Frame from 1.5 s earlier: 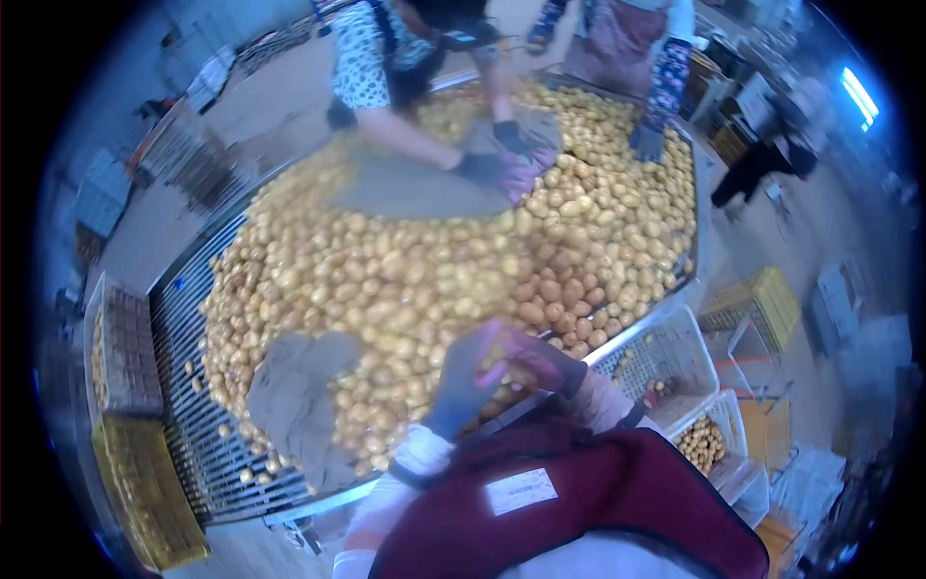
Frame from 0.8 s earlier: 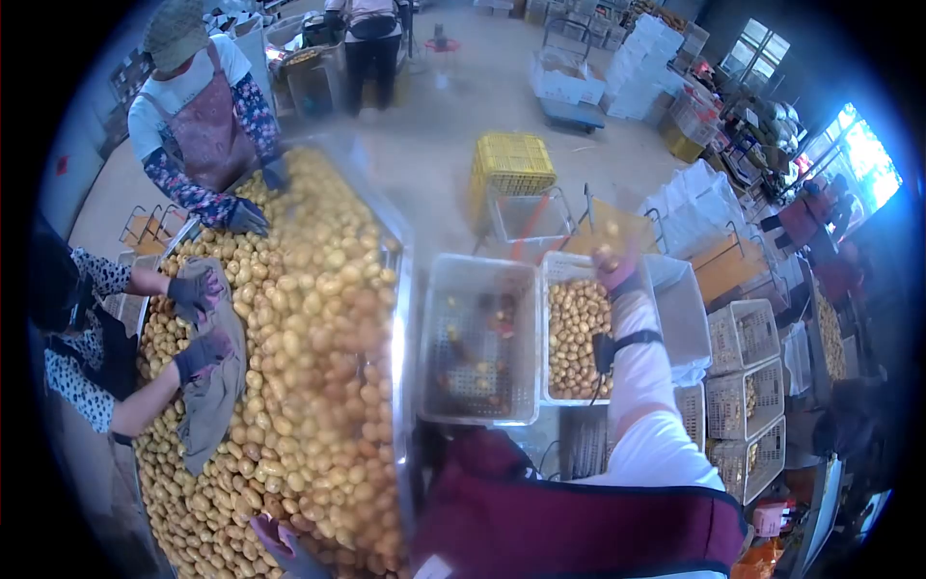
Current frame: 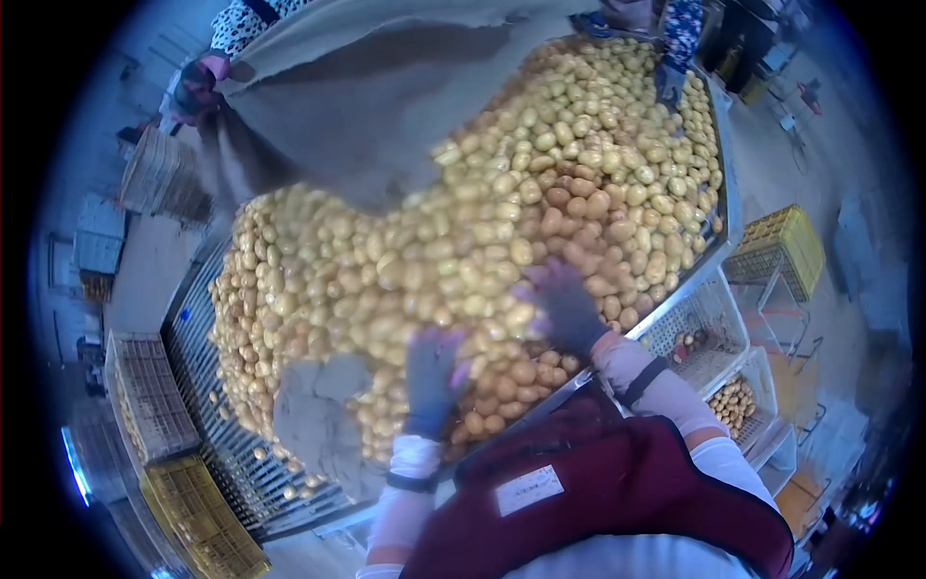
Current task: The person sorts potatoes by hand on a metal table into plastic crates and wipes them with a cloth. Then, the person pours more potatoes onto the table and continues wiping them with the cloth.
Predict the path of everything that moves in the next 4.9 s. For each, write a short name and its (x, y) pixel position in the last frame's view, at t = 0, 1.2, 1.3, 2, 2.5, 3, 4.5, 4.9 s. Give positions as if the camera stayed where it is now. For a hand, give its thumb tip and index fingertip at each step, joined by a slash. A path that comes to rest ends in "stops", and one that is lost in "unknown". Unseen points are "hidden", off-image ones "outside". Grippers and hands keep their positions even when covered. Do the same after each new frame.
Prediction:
small gray cloth: (324, 417) (324, 417) (324, 417) (327, 389) (291, 418) (383, 376) (427, 334) (419, 340)
left hand: (467, 361)/(461, 334) (401, 296)/(384, 282) (397, 296)/(382, 287) (334, 401)/(299, 393) (267, 417)/(276, 416) (408, 446)/(352, 418) (414, 370)/(357, 336) (366, 381)/(350, 368)
right hand: (526, 321)/(518, 285) (449, 275)/(436, 242) (447, 276)/(436, 244) (749, 369)/(745, 368) (649, 335)/(660, 314) (389, 425)/(360, 401) (636, 240)/(634, 207) (534, 322)/(526, 279)

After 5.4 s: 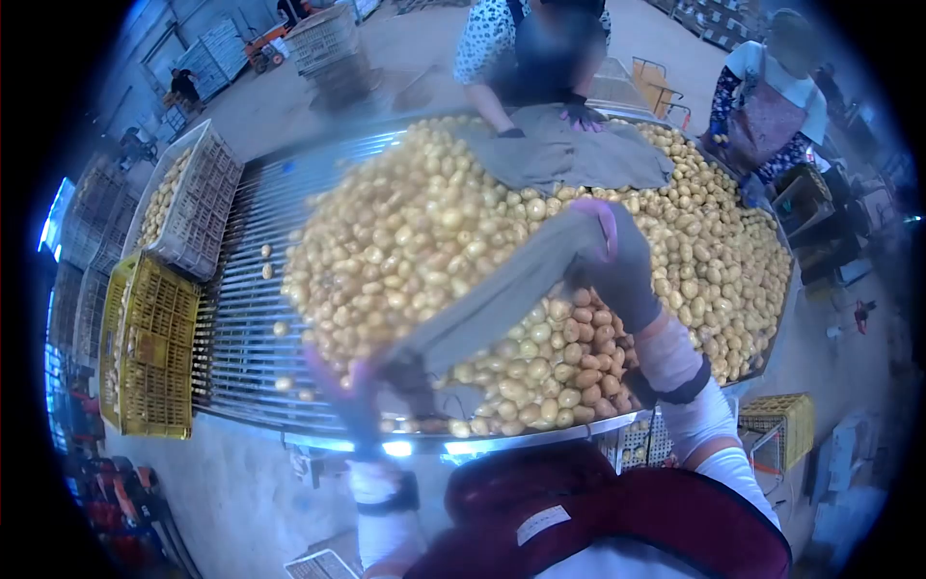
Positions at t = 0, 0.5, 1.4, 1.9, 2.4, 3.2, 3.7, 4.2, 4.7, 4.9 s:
small gray cloth: (485, 311) (512, 202) outside outside outside outside outside outside outside outside
left hand: (367, 361)/(327, 344) (336, 213)/(343, 185) outside outside outside outside outside outside outside outside
right hand: (588, 235)/(576, 209) (714, 220)/(721, 180) outside outside outside outside outside outside outside outside

